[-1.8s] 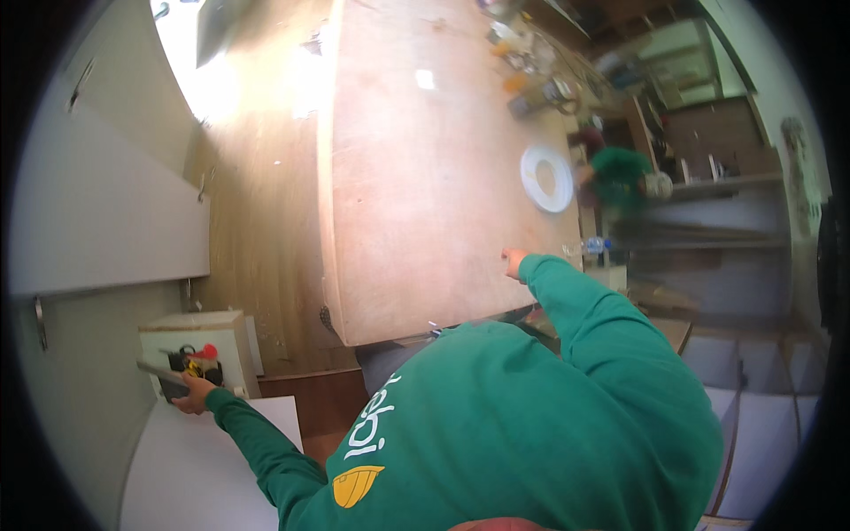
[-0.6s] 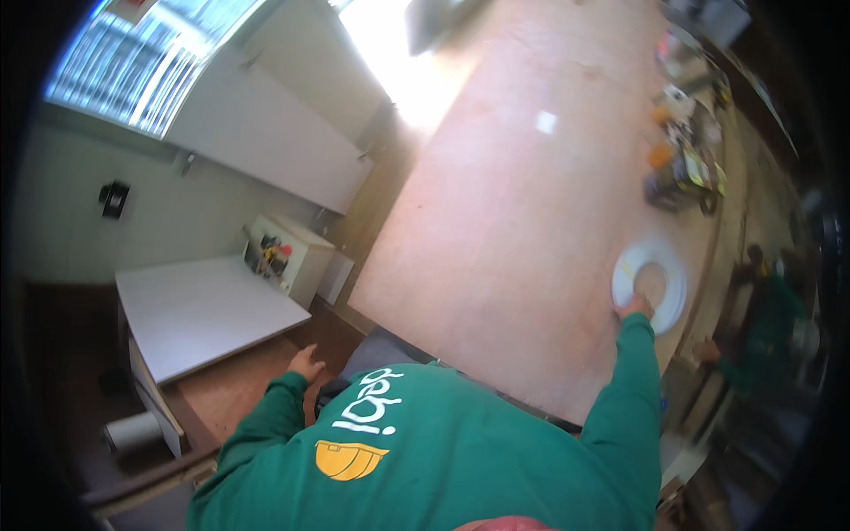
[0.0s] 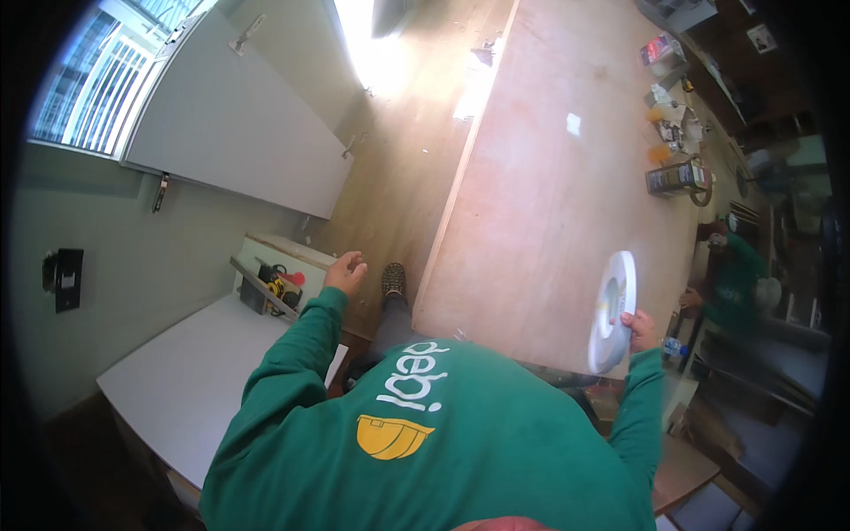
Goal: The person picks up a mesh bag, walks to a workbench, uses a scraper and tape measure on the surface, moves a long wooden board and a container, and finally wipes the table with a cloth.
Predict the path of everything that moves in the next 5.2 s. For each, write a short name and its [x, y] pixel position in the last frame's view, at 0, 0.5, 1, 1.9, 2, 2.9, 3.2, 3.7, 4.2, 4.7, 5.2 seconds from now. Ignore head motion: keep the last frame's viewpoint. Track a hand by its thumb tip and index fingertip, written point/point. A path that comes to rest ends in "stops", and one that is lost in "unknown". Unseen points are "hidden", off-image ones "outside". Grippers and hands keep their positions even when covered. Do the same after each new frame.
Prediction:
white edge banding roll: [612, 312] [491, 323] [417, 198] outside outside outside outside outside outside hidden hidden
left hand: [363, 271]/[358, 259] [339, 225]/[339, 214] [417, 202]/[465, 173] [411, 8]/[425, 5] outside outside outside outside outside unknown
right hand: [625, 315]/[619, 311] [548, 327]/[527, 317] [449, 219]/[445, 234] [424, 2]/[430, 27] outside/[444, 7] outside [506, 7]/[509, 14] outside outside outside outside

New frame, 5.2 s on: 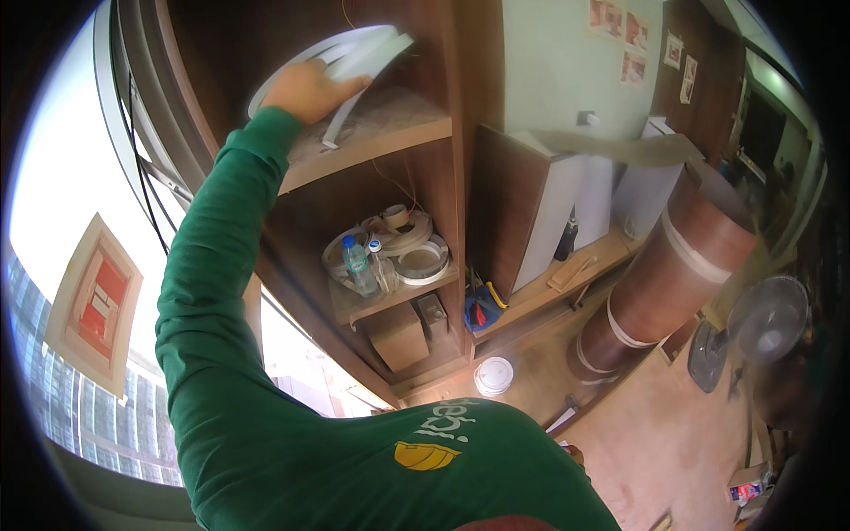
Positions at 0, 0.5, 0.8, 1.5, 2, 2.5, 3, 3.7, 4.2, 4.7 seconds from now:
white edge banding roll: [332, 73] [346, 102] [349, 103] [382, 107] [418, 113] [418, 113] [418, 113] hidden hidden hidden
left hand: [363, 83]/[323, 77] [377, 117]/[343, 106] [367, 127]/[345, 120] unknown
right hand: [559, 449]/[559, 450] [562, 461]/[564, 460] [561, 470]/[563, 470] [560, 467]/[557, 474] outside outside outside outside outside unknown

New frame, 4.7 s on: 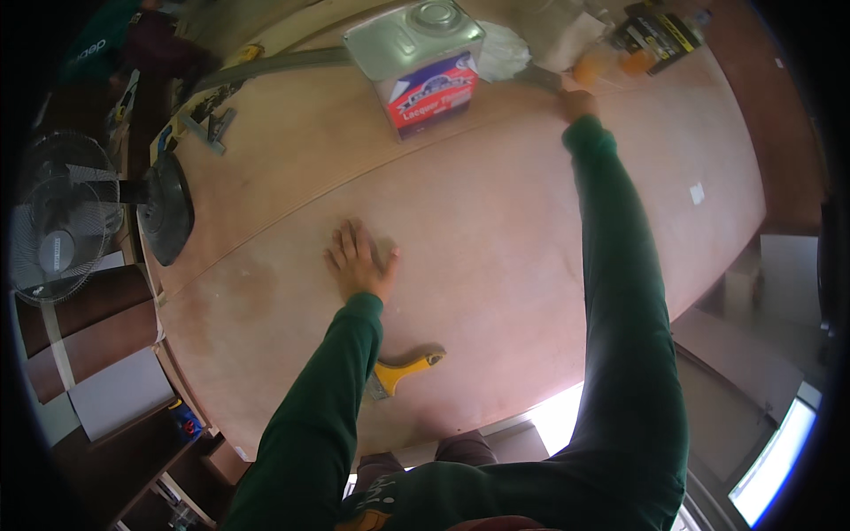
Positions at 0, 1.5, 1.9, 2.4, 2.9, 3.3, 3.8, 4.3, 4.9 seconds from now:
long grey metal rail: [348, 56] [369, 58] [358, 61] [385, 18] outside hidden outside [290, 526] [169, 471]
right hand: [549, 96]/[562, 95] [544, 91]/[551, 83] [547, 77]/[551, 78] outside unknown

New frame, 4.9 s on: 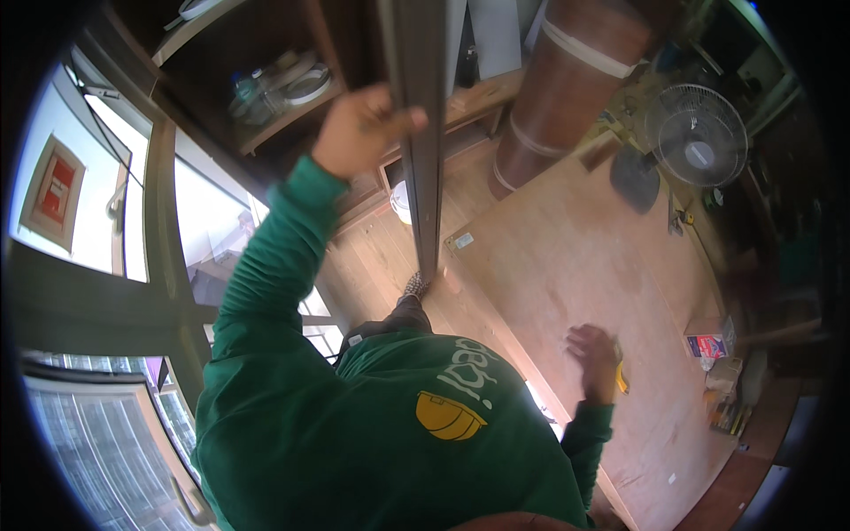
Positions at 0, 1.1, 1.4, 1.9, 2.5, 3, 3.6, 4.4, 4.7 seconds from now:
long grey metal rail: [420, 119] [364, 12] outside hidden hidden hidden hidden hidden hidden
left hand: [422, 117]/[413, 111] outside outside outside outside outside [471, 227]/[478, 244] [506, 387]/[511, 380] [556, 431]/[549, 415]
right hand: [595, 336]/[585, 327] [487, 338]/[485, 343] [481, 356]/[480, 360] [463, 346]/[462, 357] [455, 362]/[455, 367] [453, 369]/[453, 377] [431, 388]/[434, 393] [457, 470]/[459, 467] [486, 513]/[483, 513]

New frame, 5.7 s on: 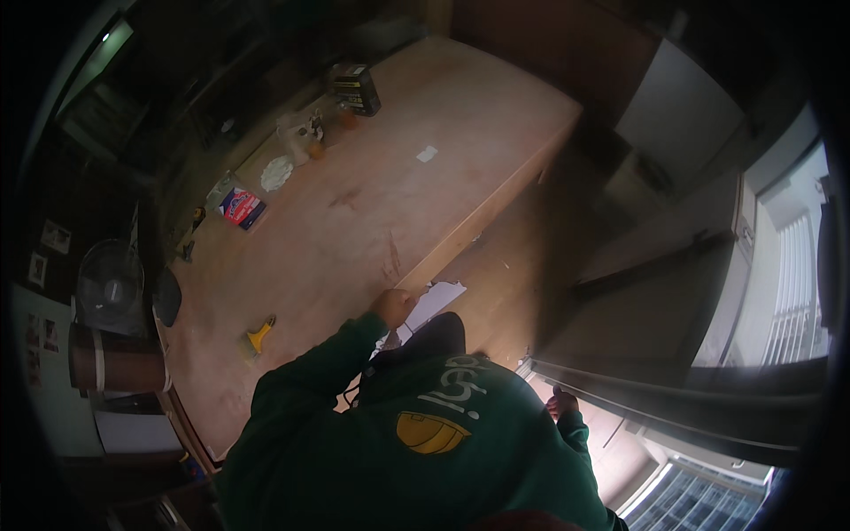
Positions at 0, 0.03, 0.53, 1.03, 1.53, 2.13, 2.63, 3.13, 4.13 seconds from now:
small flat wooden board: hidden hidden [337, 122] [337, 122] [337, 128] [340, 136] [364, 154] stops
orange juice bottle: [315, 146] [315, 146] [315, 146] [315, 146] [315, 146] [315, 146] [317, 143] [360, 121] [551, 149]
orange juice bottle: [347, 115] [347, 115] [347, 115] [347, 115] [347, 115] [347, 115] [347, 115] [356, 109] [544, 140]
left hand: [418, 299]/[409, 305] [417, 294]/[408, 300] [419, 196]/[412, 194] [374, 188]/[353, 195] [381, 184]/[358, 190] [383, 185]/[361, 191] [380, 185]/[358, 190] [380, 187]/[359, 191] [282, 160]/[271, 155]
right hand: [555, 384]/[549, 402] [557, 379]/[552, 399] [573, 315]/[575, 318] [477, 156]/[477, 154] [347, 149]/[338, 148] [360, 157]/[349, 165] [311, 148]/[308, 133] [345, 119]/[346, 114] [537, 141]/[540, 139]

